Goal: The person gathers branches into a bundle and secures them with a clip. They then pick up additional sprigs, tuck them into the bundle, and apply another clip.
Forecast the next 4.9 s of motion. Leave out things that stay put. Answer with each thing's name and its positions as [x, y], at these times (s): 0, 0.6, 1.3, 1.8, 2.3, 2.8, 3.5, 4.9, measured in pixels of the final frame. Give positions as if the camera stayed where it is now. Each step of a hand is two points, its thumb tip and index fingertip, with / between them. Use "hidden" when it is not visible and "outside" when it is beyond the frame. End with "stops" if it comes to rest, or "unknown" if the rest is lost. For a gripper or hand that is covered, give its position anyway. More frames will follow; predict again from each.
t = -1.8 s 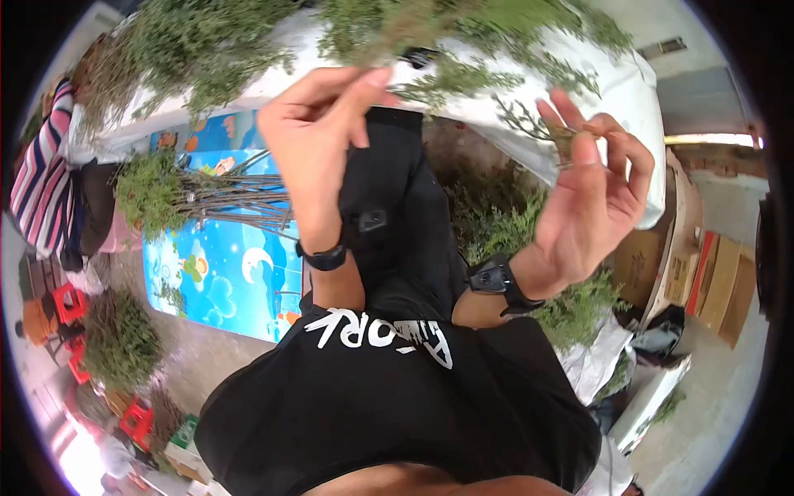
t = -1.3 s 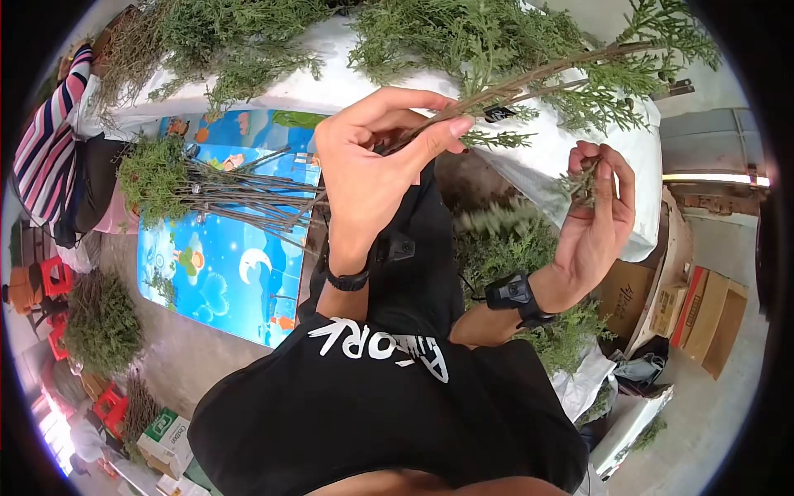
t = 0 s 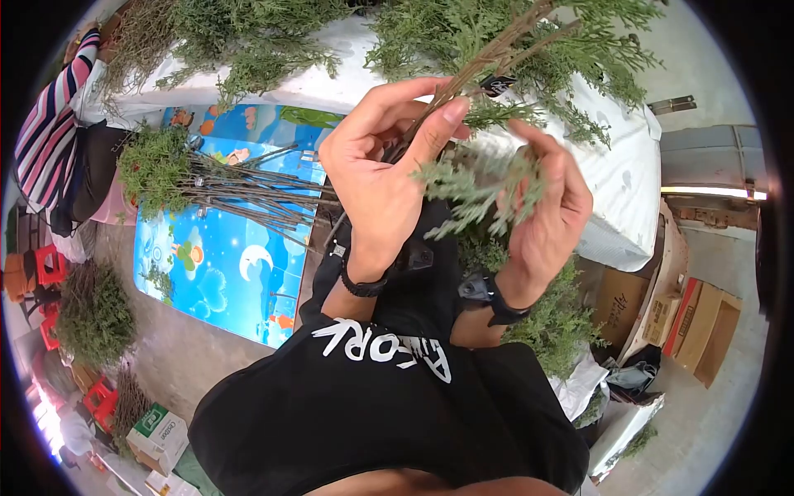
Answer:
bundle of cypress branches with black tag: [502, 50] [527, 48] [419, 30] [400, 19] [406, 17] [424, 24] [565, 101] [583, 124]
small green cypress sprig: [484, 188] [661, 257] hidden hidden hidden hidden hidden hidden
grey-green cypress sprig: hidden hidden hidden [564, 121] [564, 116] [569, 116] [624, 175] [601, 184]
left hand: [455, 106]/[438, 81] [455, 111]/[444, 88] [406, 80]/[396, 63] [389, 71]/[376, 59] [388, 71]/[379, 59] [403, 74]/[394, 60] [484, 129]/[480, 110] [501, 158]/[501, 125]
right hand: [548, 151]/[519, 132] [625, 229]/[638, 203] [548, 142]/[554, 143] [534, 110]/[537, 97] [538, 113]/[553, 95] [545, 102]/[551, 91] [590, 183]/[628, 146] [541, 162]/[604, 163]

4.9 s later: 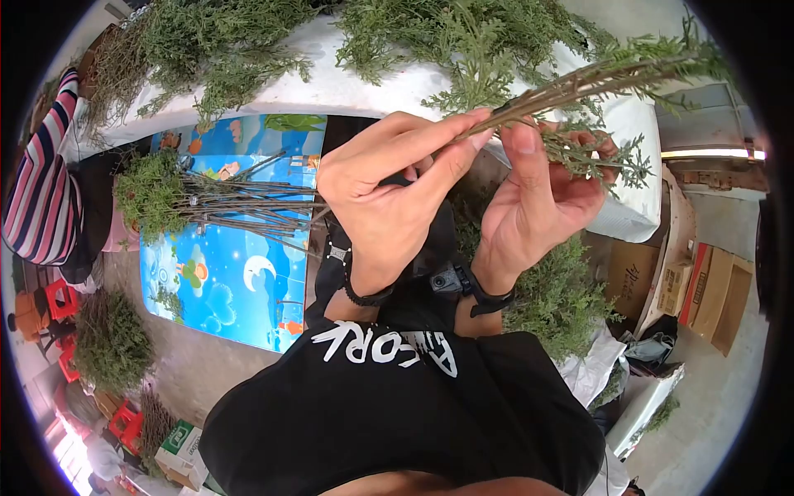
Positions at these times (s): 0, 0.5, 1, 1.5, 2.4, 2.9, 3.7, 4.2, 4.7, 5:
bundle of cypress branches with black tag: [558, 93] [558, 111] [557, 126] [501, 46] [539, 90] [465, 46] [531, 63] [563, 92] [558, 91] [556, 107]
grey-green cypress sprig: [589, 157] [585, 148] [591, 173] [547, 140] [523, 154] [520, 185] [549, 155] [551, 163] [548, 164] [666, 243]
left hand: [473, 143]/[466, 107] [469, 152]/[472, 124] [478, 162]/[479, 129] [439, 112]/[433, 91] [444, 117]/[440, 100] [436, 91]/[429, 90] [481, 106]/[478, 96] [477, 118]/[478, 99] [453, 125]/[459, 100] [442, 126]/[453, 95]
right hand: [516, 142]/[590, 134] [521, 140]/[583, 120] [516, 155]/[588, 144] [563, 141]/[581, 123] [542, 117]/[546, 115] [606, 148]/[609, 149] [552, 120]/[550, 144] [554, 141]/[559, 151] [586, 147]/[582, 150] [645, 199]/[650, 186]

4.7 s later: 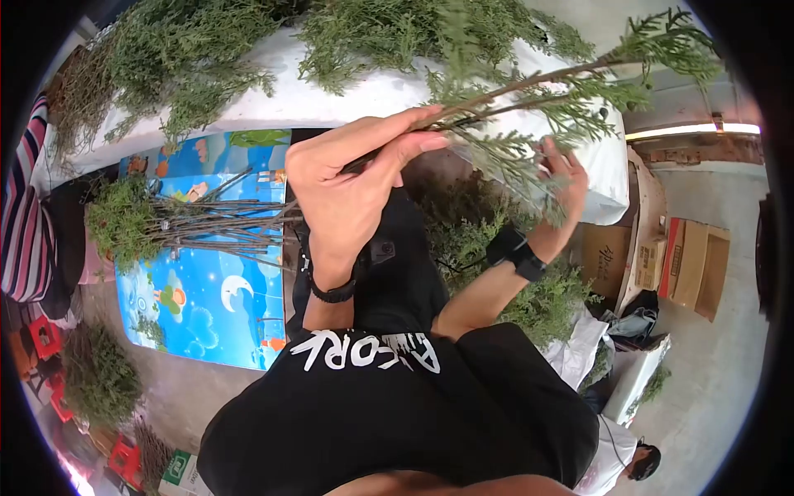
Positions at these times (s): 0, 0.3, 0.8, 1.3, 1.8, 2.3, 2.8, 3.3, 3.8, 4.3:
bundle of cypress branches with black tag: [521, 93] [520, 109] [542, 169] [533, 175] [515, 181] [506, 173] [492, 183] [481, 177] [474, 175] [472, 174]
grey-green cypress sprig: [515, 164] [635, 225] [612, 207] [579, 186] [572, 196] [566, 196] [549, 199] [540, 209] hidden hidden
small pale tape strip: hidden hidden hidden [503, 162] [493, 176] [484, 176] [471, 175] hidden hidden hidden
left hand: [420, 134]/[425, 109] [409, 135]/[419, 105] [431, 174]/[470, 147] [458, 166]/[449, 152] [442, 157]/[436, 154] [434, 159]/[432, 154] [431, 168]/[412, 149] [403, 157]/[380, 114] [405, 168]/[394, 126] [399, 181]/[424, 156]
right hand: [550, 140]/[546, 143] [612, 186]/[616, 173] [582, 175]/[582, 151] [544, 183]/[544, 155] [530, 182]/[541, 155] [518, 190]/[514, 158] [500, 193]/[503, 162] [471, 208]/[483, 181] [480, 196]/[489, 163] [485, 198]/[493, 171]

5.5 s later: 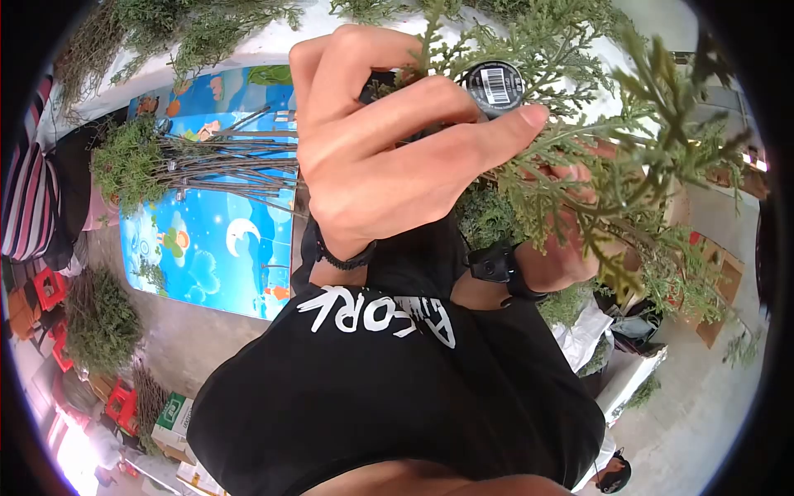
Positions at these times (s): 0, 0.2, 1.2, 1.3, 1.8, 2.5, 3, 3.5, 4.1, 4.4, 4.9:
bundle of cypress branches with black tag: [552, 149] [555, 147] [566, 164] [568, 164] [556, 129] [576, 85] [590, 89] [592, 108] [601, 122] [599, 125] [593, 103]
grey-green cypress sprig: [627, 211] [628, 213] [637, 226] [635, 222] [636, 217] [639, 209] [661, 194] [667, 194] [667, 200] [669, 203] [665, 198]
left hand: [475, 166]/[509, 129] [480, 155]/[522, 118] [493, 139]/[500, 108] [485, 136]/[496, 109] [475, 100]/[476, 66] [502, 88]/[510, 52] [534, 101]/[527, 75] [547, 122]/[545, 41] [507, 139]/[486, 10] [544, 145]/[539, 93] [530, 153]/[540, 71]
right hand: [539, 190]/[545, 153] [532, 167]/[545, 134] [558, 195]/[594, 155] [562, 195]/[598, 155] [647, 219]/[654, 187] [580, 137]/[594, 113] [629, 122]/[628, 109] [647, 143]/[636, 128] [646, 151]/[659, 156] [642, 153]/[655, 151] [630, 150]/[631, 136]

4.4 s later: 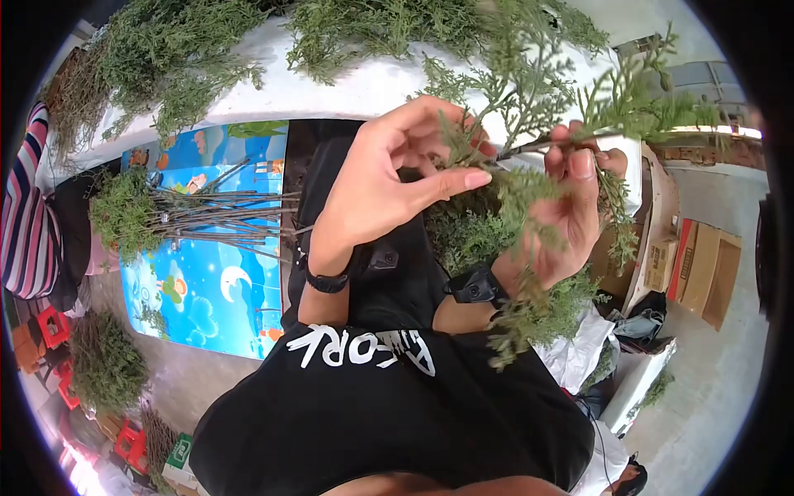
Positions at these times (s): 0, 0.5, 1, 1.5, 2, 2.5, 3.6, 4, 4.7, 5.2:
bundle of cypress branches with black tag: [527, 145] [505, 127] [489, 141] [479, 147] [471, 157] [468, 159] [464, 166] [461, 163] [466, 164] [460, 154]
grey-green cypress sprig: [617, 208] [602, 207] [593, 202] [587, 203] [563, 207] [564, 203] [554, 228] [552, 224] [558, 236] [570, 216]
small pale tape strip: hidden hidden hidden [511, 184] [468, 172] [468, 174] hidden hidden hidden [483, 172]
left hand: [475, 177]/[465, 126] [451, 191]/[447, 109] [439, 182]/[448, 100] [430, 165]/[431, 107] [446, 181]/[439, 151] [440, 185]/[429, 157] [431, 188]/[431, 160] [435, 180]/[439, 147] [441, 170]/[444, 140] [435, 175]/[443, 144]
right hand: [577, 163]/[595, 156] [551, 166]/[557, 150] [531, 162]/[533, 145] [515, 168]/[523, 148] [480, 204]/[480, 174] [481, 172]/[481, 152] [477, 198]/[472, 177] [470, 195]/[466, 166] [475, 197]/[468, 174] [475, 265]/[495, 161]

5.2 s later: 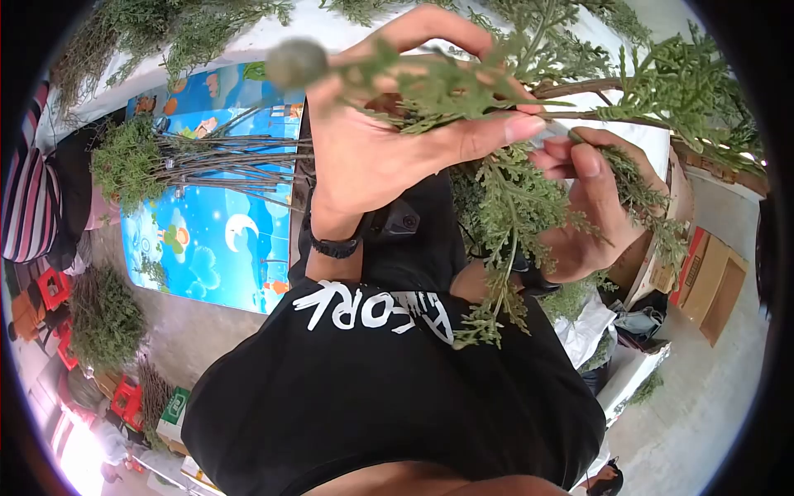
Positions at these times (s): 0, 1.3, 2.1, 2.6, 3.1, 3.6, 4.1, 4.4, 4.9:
grey-green cypress sprig: [639, 196] [633, 185] [628, 196] [623, 198] [622, 199] [619, 199] [614, 194] [612, 195] [616, 190]
left hand: [513, 121]/[531, 88] [496, 133]/[514, 93] [495, 130]/[510, 90] [502, 129]/[521, 95] [463, 128]/[482, 100] [479, 128]/[498, 99] [469, 152]/[501, 109] [467, 168]/[499, 112] [473, 148]/[485, 102]
right hand: [530, 230]/[574, 121] [552, 148]/[549, 113] [547, 137]/[537, 117] [549, 143]/[539, 120] [568, 143]/[562, 101] [538, 142]/[515, 117] [543, 134]/[530, 111] [535, 133]/[529, 114] [512, 191]/[527, 123]

